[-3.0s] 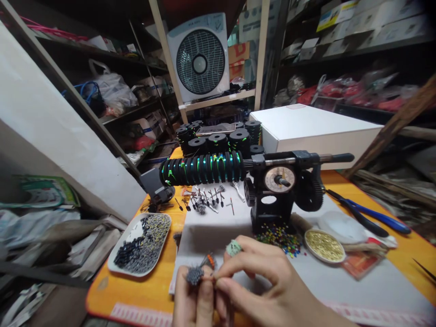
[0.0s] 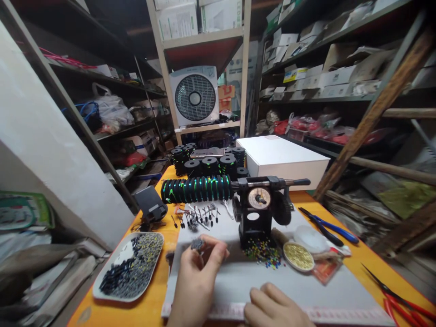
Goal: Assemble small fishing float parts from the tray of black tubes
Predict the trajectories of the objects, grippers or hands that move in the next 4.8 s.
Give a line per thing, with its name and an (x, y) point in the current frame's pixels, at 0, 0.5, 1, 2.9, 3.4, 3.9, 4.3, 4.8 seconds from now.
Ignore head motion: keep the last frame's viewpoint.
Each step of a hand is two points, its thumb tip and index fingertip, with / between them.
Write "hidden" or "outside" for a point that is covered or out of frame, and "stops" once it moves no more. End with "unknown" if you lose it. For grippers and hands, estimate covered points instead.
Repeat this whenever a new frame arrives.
bunch of gray rubber stoppers on wires: (197, 245) (175, 277) (151, 312) hidden hidden (169, 317) (173, 284) (190, 286)
bunch of orange and gray stoppers on wires: (200, 280) (200, 280) (200, 280) hidden hidden (205, 266) stops

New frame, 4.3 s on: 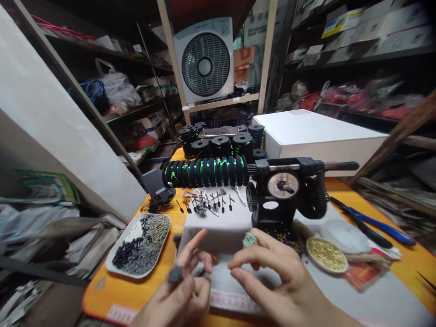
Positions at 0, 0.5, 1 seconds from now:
bunch of gray rubber stoppers on wires: (175, 275) (194, 279) (225, 251)
left hand: (191, 266)/(204, 234) (217, 272)/(217, 287) (233, 266)/(232, 244)
right hand: (240, 267)/(233, 275) (237, 280)/(227, 290) (244, 270)/(234, 277)

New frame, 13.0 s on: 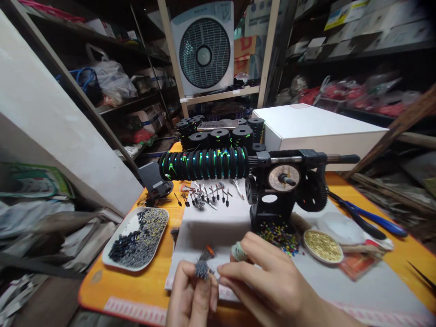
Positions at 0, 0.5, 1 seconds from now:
right hand: (231, 270)/(222, 280) (237, 277)/(227, 289) (238, 273)/(234, 291)

